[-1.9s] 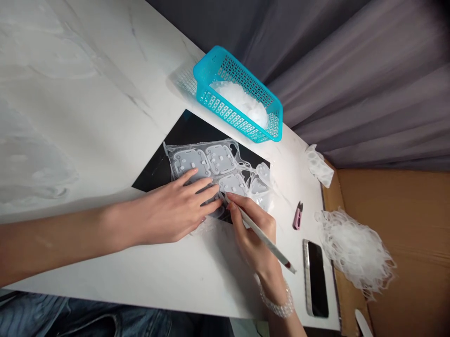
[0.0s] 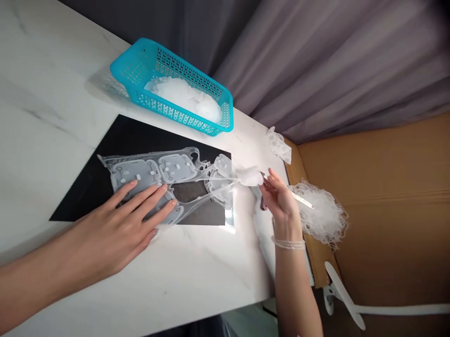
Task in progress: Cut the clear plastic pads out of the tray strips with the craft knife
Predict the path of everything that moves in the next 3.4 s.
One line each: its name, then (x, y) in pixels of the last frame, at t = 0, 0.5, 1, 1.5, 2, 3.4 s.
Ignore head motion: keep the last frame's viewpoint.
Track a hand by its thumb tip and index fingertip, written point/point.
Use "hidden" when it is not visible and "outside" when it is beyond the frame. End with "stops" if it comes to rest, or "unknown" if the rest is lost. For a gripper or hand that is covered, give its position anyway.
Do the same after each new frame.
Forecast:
white craft knife: hidden (274, 199) (256, 204) (258, 211) (242, 214) (270, 227)
clear plastic pad: hidden (219, 175) (191, 195) (198, 195) (200, 196) (194, 214)
left hand: (154, 227)/(178, 205) (186, 167)/(201, 186) (206, 193)/(207, 191) (217, 194)/(206, 201) (213, 200)/(207, 210) (203, 207)/(212, 183)

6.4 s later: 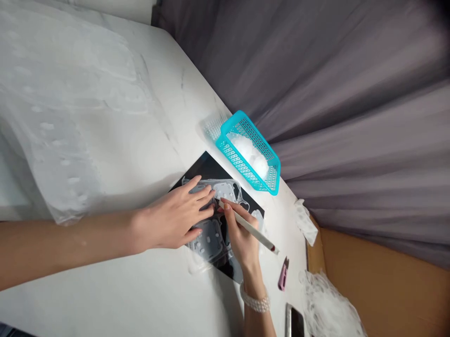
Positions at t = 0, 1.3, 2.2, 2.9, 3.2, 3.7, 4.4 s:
white craft knife: (248, 227) (223, 241) (296, 234) (288, 224) (275, 221) (262, 221) (281, 230)
clear plastic tray strip: (213, 220) (209, 221) (218, 223) (238, 247) stops
clear plastic pad: (224, 192) (224, 192) (252, 196) (220, 199) (218, 201) (218, 195) (218, 202)
left hand: (204, 228)/(213, 206) (201, 226)/(210, 202) (206, 218)/(218, 204) (249, 211)/(243, 209) (249, 212)/(239, 208) (248, 202)/(238, 193) (249, 214)/(235, 211)
right hand: (226, 203)/(219, 200) (217, 210)/(212, 195) (289, 211)/(285, 205) (280, 202)/(273, 216) (253, 207)/(264, 212) (254, 207)/(264, 213) (262, 211)/(271, 216)

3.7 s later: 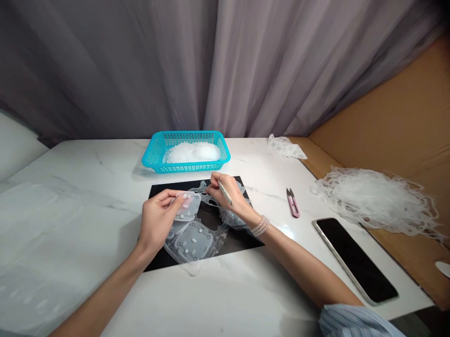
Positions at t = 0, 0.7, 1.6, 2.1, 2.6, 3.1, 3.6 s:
white craft knife: (224, 192) (227, 189) (228, 192) (226, 206) (218, 211) (239, 197) (259, 237)
clear plastic pad: (186, 206) (188, 211) (189, 217) (189, 218) (191, 219) (194, 226) (178, 236)
left hand: (190, 195)/(186, 194) (202, 200)/(198, 207) (202, 210)/(201, 214) (200, 212)/(199, 215) (201, 213)/(200, 216) (206, 215)/(208, 216) (194, 231)/(196, 222)
right hand: (211, 189)/(219, 187) (198, 193)/(215, 186) (204, 196)/(216, 191) (207, 204)/(215, 200) (209, 205)/(212, 205) (209, 192)/(225, 191) (196, 223)/(238, 226)

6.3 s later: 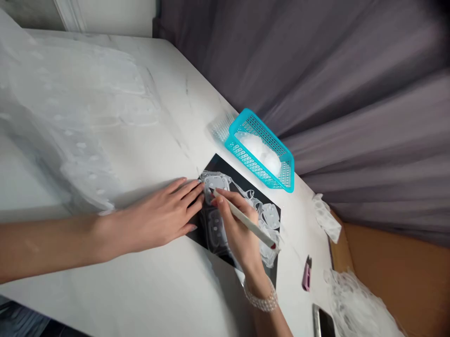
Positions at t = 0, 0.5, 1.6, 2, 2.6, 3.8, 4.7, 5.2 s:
white craft knife: (244, 219) (227, 222) (251, 215) (305, 236) (296, 241) (332, 245) (314, 319) (289, 245)
clear plastic tray strip: (221, 213) (221, 213) (221, 213) (229, 219) (229, 225) (237, 211) (250, 223) (250, 223)
clear plastic pad: (217, 185) (217, 185) (222, 185) (249, 201) (234, 202) (272, 197) (204, 205) (205, 208)
left hand: (195, 223)/(206, 196) (188, 230)/(199, 207) (190, 226)/(200, 202) unknown
right hand: (220, 196)/(215, 191) (211, 195)/(202, 196) (238, 196)/(229, 186) (279, 213)/(278, 205) (262, 213)/(258, 201) (312, 205)/(310, 196) (273, 236)/(255, 233) (244, 212)/(266, 218)

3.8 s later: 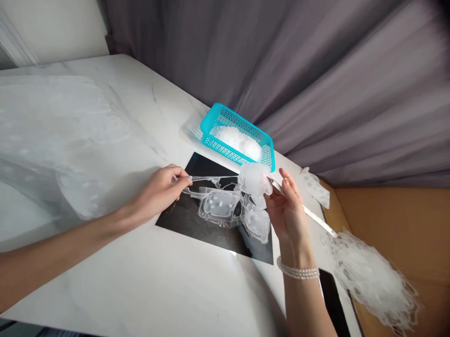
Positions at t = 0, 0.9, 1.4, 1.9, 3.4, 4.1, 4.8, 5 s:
white craft knife: (304, 208) (279, 268) (262, 216) (269, 229) (245, 227) (259, 245) (255, 237) (247, 248)
clear plastic tray strip: (217, 199) (224, 206) stops
clear plastic pad: (255, 181) (195, 204) (197, 207) (197, 214) (195, 206) (194, 218) (192, 221) (193, 217)
left hand: (194, 178)/(189, 186) (211, 200)/(210, 200) (212, 199)/(209, 201) (217, 205)/(210, 210) (209, 205)/(208, 212) (215, 211)/(210, 216) (210, 219)/(201, 226) (203, 219)/(201, 226)
right hand: (282, 178)/(281, 170) (239, 210)/(230, 213) (219, 198)/(239, 198) (224, 200)/(245, 201) (216, 191)/(232, 199) (225, 212)/(242, 215) (220, 215)/(232, 214) (221, 219)/(232, 224)

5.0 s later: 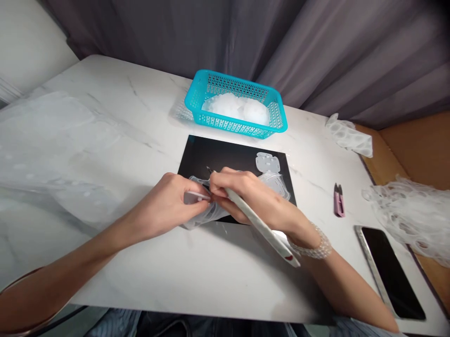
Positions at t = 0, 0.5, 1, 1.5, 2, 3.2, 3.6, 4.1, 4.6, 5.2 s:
white craft knife: (257, 223) (247, 204) (318, 240) (327, 243) (324, 237) (329, 237) (309, 231) (316, 233) (316, 245) (389, 256)
clear plastic pad: (198, 201) (198, 211) (201, 202) (207, 207) (209, 206) (217, 216) (221, 207) (199, 176) (234, 193) (277, 216)
left hand: (207, 201)/(208, 208) (220, 213)/(222, 217) (219, 196)/(213, 195) (208, 185)/(211, 187) (210, 184)/(215, 187) (215, 187)/(216, 184) (218, 191)/(223, 186) (197, 166)/(186, 161) (235, 179)/(225, 163) (274, 194)/(260, 159)
right hand: (224, 197)/(233, 200) (231, 188)/(235, 189) (225, 190)/(263, 198) (224, 190)/(276, 209) (225, 188)/(277, 205) (232, 180)/(267, 190) (230, 180)/(262, 188) (270, 188)/(290, 204) (269, 205)/(289, 215) (298, 208)/(320, 222)

